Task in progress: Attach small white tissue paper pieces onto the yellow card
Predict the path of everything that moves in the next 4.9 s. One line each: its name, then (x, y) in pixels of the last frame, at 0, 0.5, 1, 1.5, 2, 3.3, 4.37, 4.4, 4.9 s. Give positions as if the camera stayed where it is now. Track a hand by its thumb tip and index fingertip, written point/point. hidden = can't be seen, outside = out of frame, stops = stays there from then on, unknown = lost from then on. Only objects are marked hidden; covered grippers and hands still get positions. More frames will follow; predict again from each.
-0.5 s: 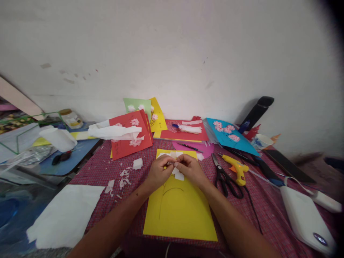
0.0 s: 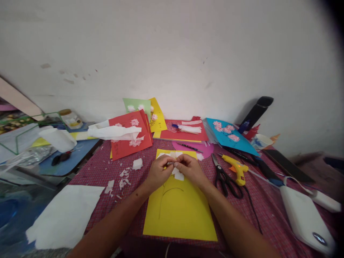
left hand: (173, 164)/(177, 162) (173, 164)/(178, 162) (171, 162)/(172, 162) (173, 165)/(178, 160) (174, 165)/(179, 156) stops

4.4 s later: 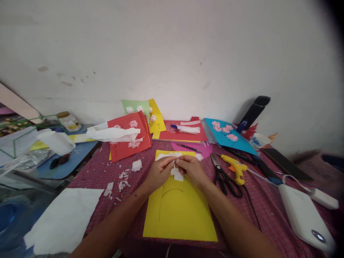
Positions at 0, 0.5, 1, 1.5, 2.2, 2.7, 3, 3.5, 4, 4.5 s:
left hand: (174, 164)/(180, 159) (174, 165)/(180, 158) (171, 163)/(177, 160) (172, 163)/(176, 161) (172, 163)/(173, 165) (172, 164)/(174, 166) stops

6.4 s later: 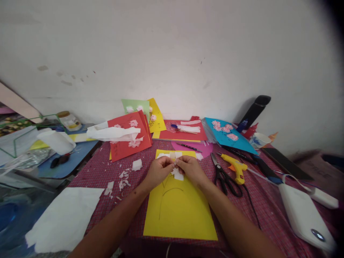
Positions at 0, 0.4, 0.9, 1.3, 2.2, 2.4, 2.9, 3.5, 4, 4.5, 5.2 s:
thin white tissue layer: hidden hidden hidden hidden hidden hidden hidden (165, 158) (149, 155) (135, 167) (135, 167)
left hand: (175, 165)/(174, 165) (174, 164)/(173, 165) (173, 162)/(171, 163) (175, 164)/(172, 164) (174, 165)/(173, 165) (174, 165)/(173, 165) (171, 161)/(169, 162) (163, 157)/(162, 158) (147, 154)/(146, 153) (136, 159)/(136, 155) (172, 172)/(175, 166)
right hand: (176, 160)/(177, 166) (177, 160)/(177, 166) (178, 159)/(178, 166) (176, 163)/(177, 165) (175, 165)/(177, 165) (176, 164)/(178, 166) (178, 164)/(181, 167) (180, 165)/(180, 166) (181, 164)/(182, 166) (179, 165)/(181, 167) (173, 167)/(175, 169)

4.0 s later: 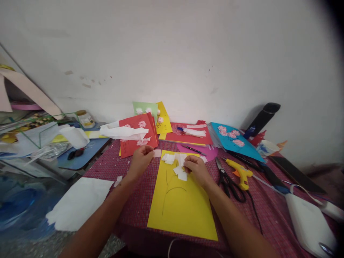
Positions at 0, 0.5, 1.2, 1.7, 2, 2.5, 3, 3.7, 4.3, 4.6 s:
small white tissue piece: (181, 162) (180, 162) (177, 167) (176, 167) (179, 168) (179, 167) (179, 165) (179, 165) stops
thin white tissue layer: (157, 153) (144, 162) (144, 162) (144, 162) (144, 162) (144, 162) hidden hidden hidden hidden
thin white tissue layer: hidden hidden hidden hidden (171, 163) (166, 163) (147, 158) (145, 162) stops
left hand: (155, 153)/(154, 152) (144, 157)/(144, 153) (177, 171)/(180, 166) (173, 166)/(176, 167) (168, 164)/(170, 165) (165, 167)/(165, 166) (146, 157)/(146, 154) (176, 175)/(177, 163) (173, 168)/(175, 169) (173, 168)/(176, 169)
right hand: (186, 164)/(187, 167) (184, 165)/(185, 167) (178, 167)/(179, 169) (179, 168)/(181, 170) (183, 167)/(183, 168) (184, 168)/(185, 169) (183, 169)/(184, 169) (181, 167)/(183, 169) (182, 162)/(182, 163) (179, 164)/(182, 170)

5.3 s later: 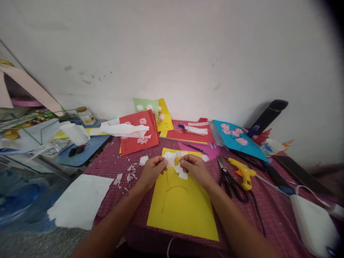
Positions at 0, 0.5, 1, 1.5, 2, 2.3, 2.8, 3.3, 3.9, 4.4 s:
thin white tissue layer: (170, 161) (147, 160) stops
white tissue square: (184, 176) (184, 176) (182, 168) (178, 160) (176, 162) (177, 161) (177, 160) (179, 163) stops
left hand: (166, 161)/(168, 164) (147, 158)/(146, 154) (178, 169)/(177, 172) (173, 161)/(174, 164) (177, 163)/(176, 166) (175, 160)/(175, 165) (175, 160)/(176, 166) (176, 164)/(179, 164) stops

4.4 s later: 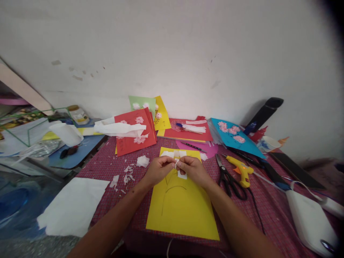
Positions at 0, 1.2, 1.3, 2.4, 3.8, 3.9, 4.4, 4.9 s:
white tissue square: (176, 164) (176, 164) (177, 164) (176, 164) (175, 163) (175, 163) (178, 160) (181, 158)
left hand: (175, 165)/(177, 163) (175, 164)/(177, 166) (177, 166)/(177, 165) (176, 167)/(177, 167) (171, 161)/(170, 163) (172, 161)/(171, 162) (169, 160)/(168, 160) (172, 171)/(176, 172)
right hand: (178, 162)/(179, 169) (178, 165)/(180, 170) (178, 165)/(180, 170) (178, 166)/(180, 171) (180, 162)/(180, 168) (181, 161)/(180, 168) (181, 159)/(184, 167) (184, 157)/(187, 163)

